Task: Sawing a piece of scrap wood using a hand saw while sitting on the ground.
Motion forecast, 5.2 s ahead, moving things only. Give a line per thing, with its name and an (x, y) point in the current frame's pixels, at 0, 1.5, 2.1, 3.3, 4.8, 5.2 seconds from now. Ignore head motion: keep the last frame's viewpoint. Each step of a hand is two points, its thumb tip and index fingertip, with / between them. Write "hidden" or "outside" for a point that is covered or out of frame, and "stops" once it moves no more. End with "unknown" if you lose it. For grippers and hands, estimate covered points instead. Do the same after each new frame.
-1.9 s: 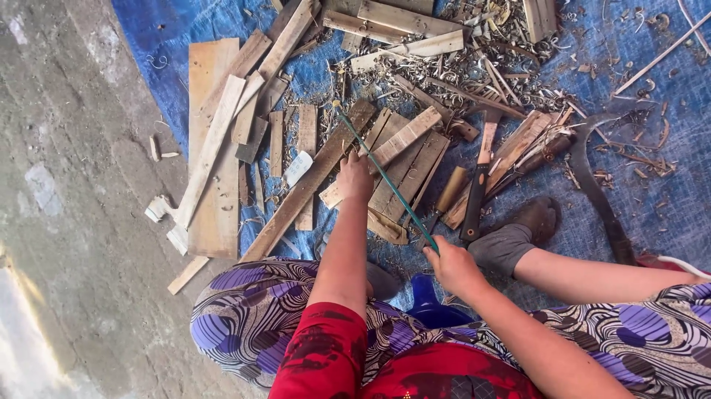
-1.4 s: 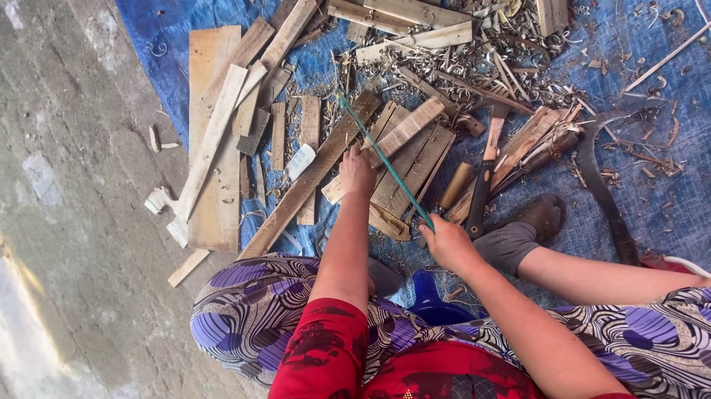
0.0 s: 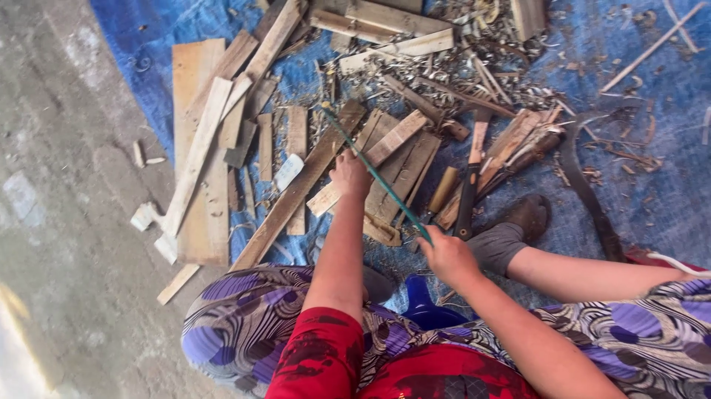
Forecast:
green-framed hand saw: (379, 177) (377, 183) (349, 137) (398, 172) (364, 156) (397, 167)
left hand: (370, 175)/(359, 161) (362, 162)/(359, 159) (365, 165)/(358, 160) (362, 170)/(357, 165) (370, 171)/(358, 161) (374, 168)/(357, 159)
right hand: (421, 242)/(425, 232) (417, 254)/(424, 242) (390, 203)/(393, 194) (439, 242)/(437, 233) (404, 216)/(409, 204) (432, 235)/(433, 230)

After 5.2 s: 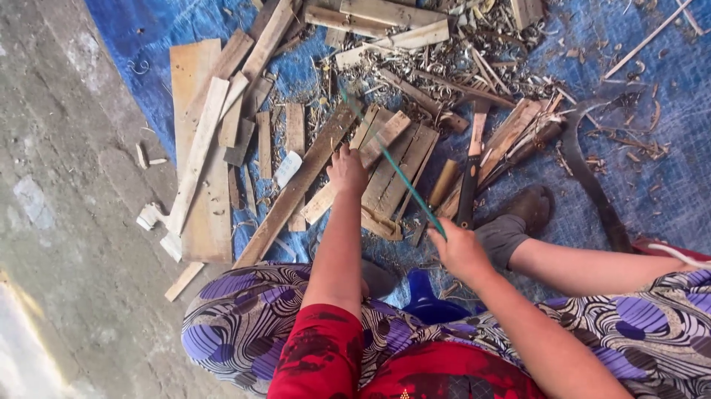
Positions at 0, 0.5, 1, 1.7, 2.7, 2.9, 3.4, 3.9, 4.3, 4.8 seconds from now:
green-framed hand saw: (394, 165) (387, 166) (386, 168) (386, 170) (381, 172) (373, 164) (371, 164) (394, 159) (392, 165) (389, 167)
short pale wooden slat: (358, 166) (351, 169) (349, 172) (349, 174) (348, 173) (349, 173) (348, 175) stops
right hand: (431, 233)/(431, 228) (432, 230)/(428, 227) (433, 232)/(433, 227) (433, 233)/(435, 223) (430, 235)/(432, 229) (418, 223)/(423, 219) (415, 224)/(420, 219) (439, 223)/(438, 218) stops

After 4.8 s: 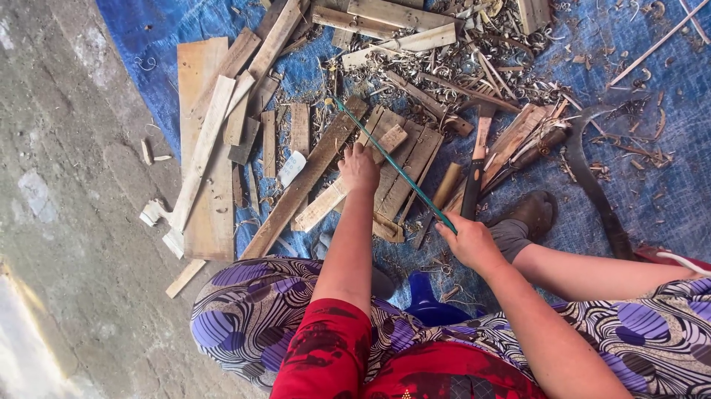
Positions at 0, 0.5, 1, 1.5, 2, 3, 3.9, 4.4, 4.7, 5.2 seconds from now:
green-framed hand saw: (396, 165) (379, 150) (397, 163) (363, 138) (383, 163) (348, 126) (369, 136) (415, 171) (398, 179) (400, 186)
right hand: (442, 226)/(443, 217) (425, 208)/(425, 197) (439, 229)/(444, 219) (391, 178)/(399, 179) (425, 222)/(430, 210) (387, 178)/(393, 178) (409, 186)/(415, 184) (461, 242)/(457, 234) (446, 246)/(444, 238) (446, 248)/(449, 239)

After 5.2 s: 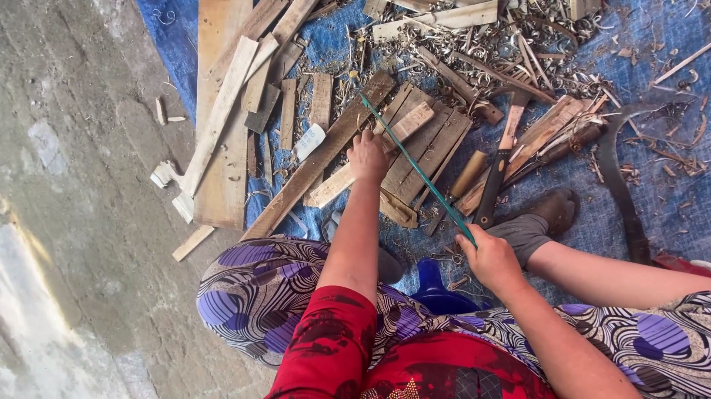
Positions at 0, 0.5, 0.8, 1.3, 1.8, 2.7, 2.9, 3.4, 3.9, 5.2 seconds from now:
green-framed hand saw: (419, 171) (381, 120) (421, 165) (386, 121) (401, 143) (413, 165) (414, 174) (395, 160) (399, 149) (418, 169)
short pale wooden slat: (370, 155) (371, 157) (373, 157) (369, 158) (370, 157) (377, 151) (378, 150) (374, 150) (375, 152) (388, 144)
right hand: (461, 238)/(463, 229) (405, 168)/(411, 166) (462, 238)/(466, 234) (421, 182)/(427, 184) (442, 212)/(443, 209) (453, 236)/(456, 223) (453, 239)/(457, 228) (433, 222)/(439, 220) (440, 211)/(444, 210) (455, 237)/(455, 227)

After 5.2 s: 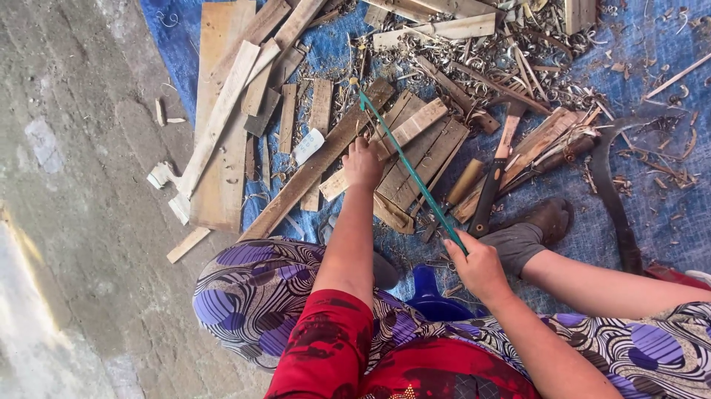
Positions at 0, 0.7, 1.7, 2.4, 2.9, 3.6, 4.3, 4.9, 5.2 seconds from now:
green-framed hand saw: (413, 173) (409, 171) (374, 125) (414, 171) (408, 171) (409, 176) (411, 174) (410, 172) (397, 159)
left hand: (385, 160)/(375, 151) (386, 161)/(373, 149) (383, 164)/(374, 150) (380, 165)/(369, 152) (383, 163)/(375, 148) (382, 164)/(375, 149) (354, 146)/(354, 148) (384, 162)/(372, 147) (382, 165)/(372, 150)
right hand: (449, 240)/(449, 231) (445, 237)/(446, 228) (407, 186)/(409, 179) (449, 238)/(453, 226) (446, 239)/(450, 226) (446, 240)/(449, 229) (448, 239)/(450, 229) (449, 237)/(448, 227) (435, 220)/(434, 214)

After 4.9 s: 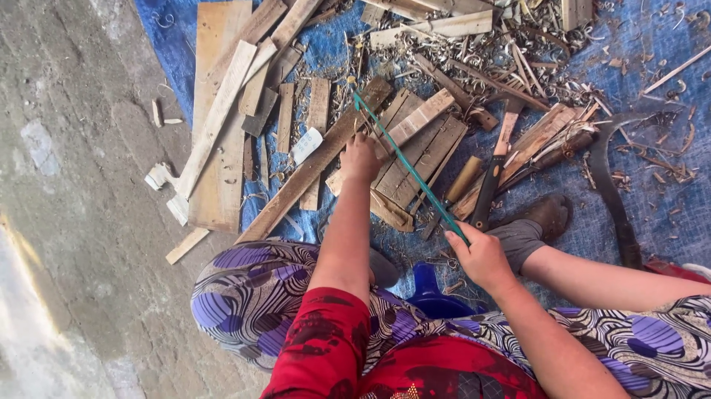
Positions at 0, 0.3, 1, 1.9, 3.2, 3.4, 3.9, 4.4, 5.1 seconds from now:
green-framed hand saw: (411, 170) (398, 157) (413, 186) (417, 165) (377, 119) (384, 128) (414, 174) (419, 173) (421, 172)
right hand: (451, 234)/(450, 225) (436, 218)/(435, 212) (452, 249)/(451, 242) (454, 234)/(455, 222) (406, 177)/(408, 172) (417, 193)/(419, 188) (450, 241)/(452, 231) (458, 241)/(460, 228) (456, 238)/(458, 228)

